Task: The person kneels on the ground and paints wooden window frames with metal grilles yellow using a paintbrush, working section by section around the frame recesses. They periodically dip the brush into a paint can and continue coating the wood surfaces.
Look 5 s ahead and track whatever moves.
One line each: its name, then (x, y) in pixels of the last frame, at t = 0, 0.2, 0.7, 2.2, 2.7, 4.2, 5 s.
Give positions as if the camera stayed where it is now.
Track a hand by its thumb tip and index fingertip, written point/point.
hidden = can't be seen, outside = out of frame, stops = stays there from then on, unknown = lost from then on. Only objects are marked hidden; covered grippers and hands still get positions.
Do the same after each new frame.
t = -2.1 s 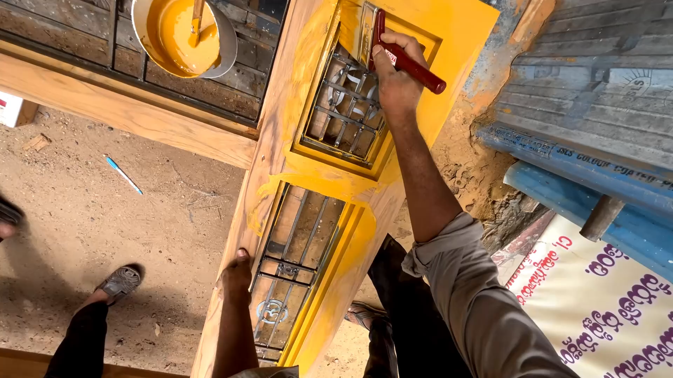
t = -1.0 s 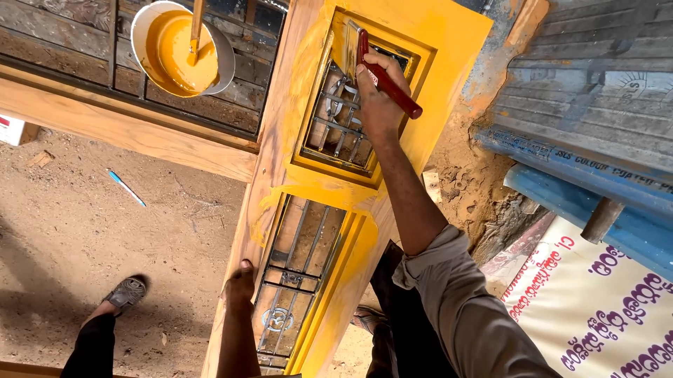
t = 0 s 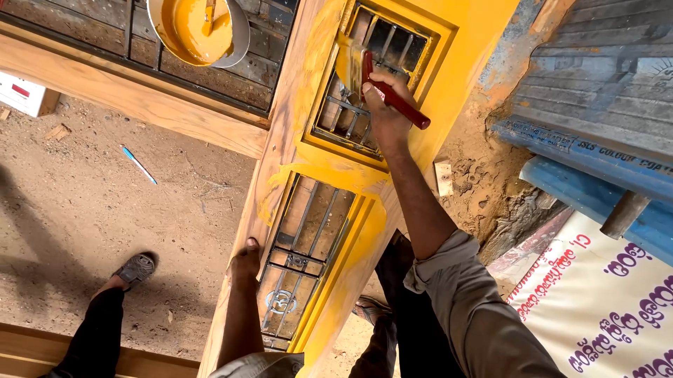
wide paintbrush with red handle: (371, 80) (376, 131) (370, 168) (328, 227) (307, 251) (201, 45) (256, 77)
left hand: (252, 238)/(253, 249) (251, 236)/(253, 246) (254, 236)/(249, 246) (237, 282)/(222, 286) (235, 279)/(219, 282) (237, 281)/(225, 283) (240, 284)/(226, 285)
right hand: (374, 86)/(382, 77) (372, 139)/(378, 129) (378, 171)/(384, 165) (328, 234)/(329, 228) (308, 251)/(306, 246) (187, 22)/(209, 12) (257, 38)/(267, 29)

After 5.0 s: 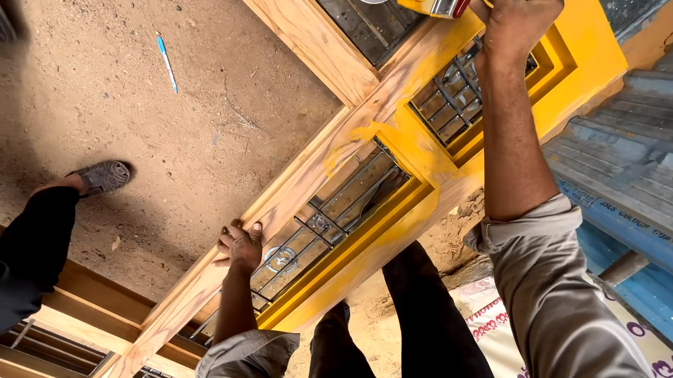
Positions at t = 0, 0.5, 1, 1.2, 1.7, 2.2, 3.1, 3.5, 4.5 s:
wide paintbrush with red handle: (454, 6) (455, 176) (314, 284) (334, 245) (288, 274) (389, 202) (330, 233) (393, 196) (375, 193)
left hand: (259, 222)/(237, 219) (258, 222)/(234, 221) (238, 250)/(224, 229) (232, 259)/(219, 238) (226, 254)/(218, 234) stops
right hand: outside (480, 185)/(477, 172) (318, 286)/(324, 277) (335, 247)/(339, 242) (285, 277)/(289, 274) (386, 208)/(390, 203) (327, 241)/(329, 235) (380, 210)/(386, 205) (377, 193)/(380, 188)

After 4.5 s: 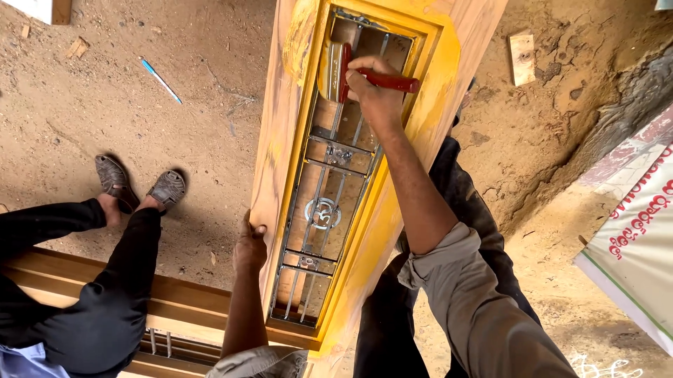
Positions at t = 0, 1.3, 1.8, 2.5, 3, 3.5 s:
wide paintbrush with red handle: (350, 75) (342, 99) (331, 211) (315, 241) (384, 55) (342, 64)
right hand: (352, 73)/(353, 66) (341, 106)/(344, 101) (332, 212)/(333, 207) (322, 241)/(318, 235) (375, 80)/(375, 68) (335, 87)/(336, 75)

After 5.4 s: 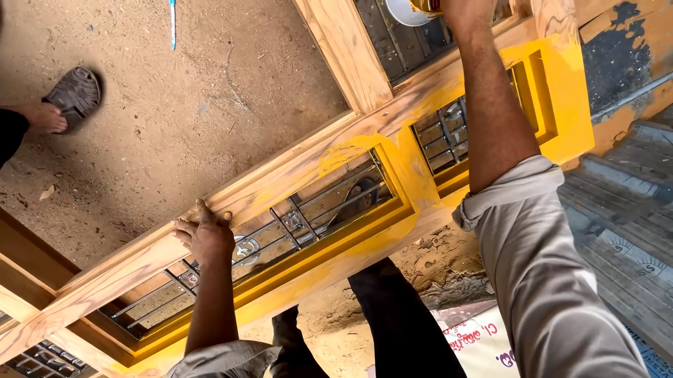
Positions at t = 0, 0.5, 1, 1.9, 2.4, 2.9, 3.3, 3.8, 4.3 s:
wide paintbrush with red handle: hidden (500, 26) (510, 105) (316, 367) (268, 352) outside outside (132, 375) outside
left hand: (230, 216)/(200, 201) (231, 212)/(200, 196) (206, 292)/(183, 280) outside outside outside outside outside outside

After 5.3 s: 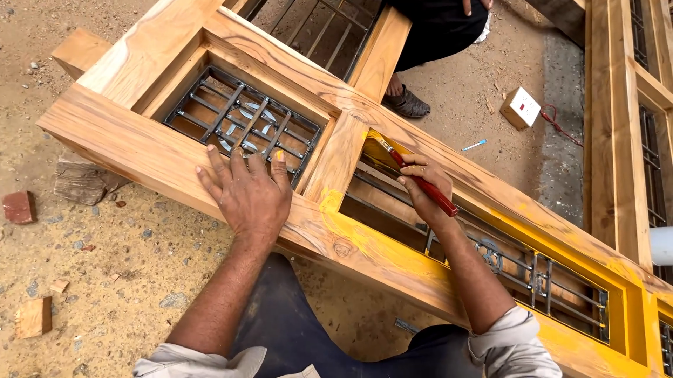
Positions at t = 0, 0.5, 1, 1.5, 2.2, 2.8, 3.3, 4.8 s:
wide paintbrush with red handle: (402, 163) (436, 177) (425, 170) (403, 155) (427, 170) (511, 227) (430, 176) (555, 251)
right hand: (401, 184)/(405, 175) (433, 189)/(438, 182) (420, 178)/(424, 171) (408, 165)/(412, 158) (418, 180)/(426, 172) (496, 218)/(500, 216) (423, 191)/(428, 181) (538, 249)/(543, 243)

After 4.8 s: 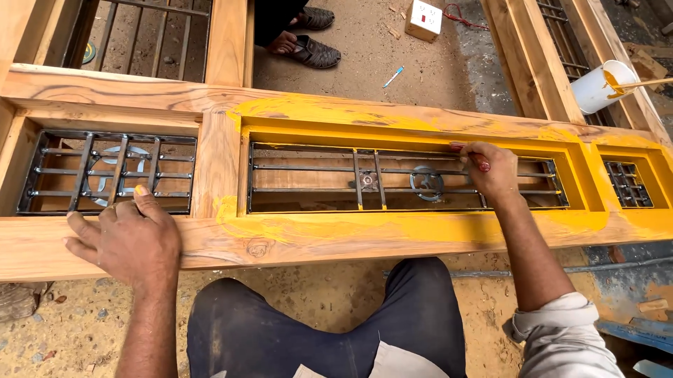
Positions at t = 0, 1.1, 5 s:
wide paintbrush with red handle: (470, 153) (355, 157) hidden
left hand: (146, 205)/(132, 216) (129, 210)/(125, 221) (134, 176)/(138, 195)
right hand: (456, 158)/(457, 151) (354, 174)/(355, 167) outside/(671, 174)

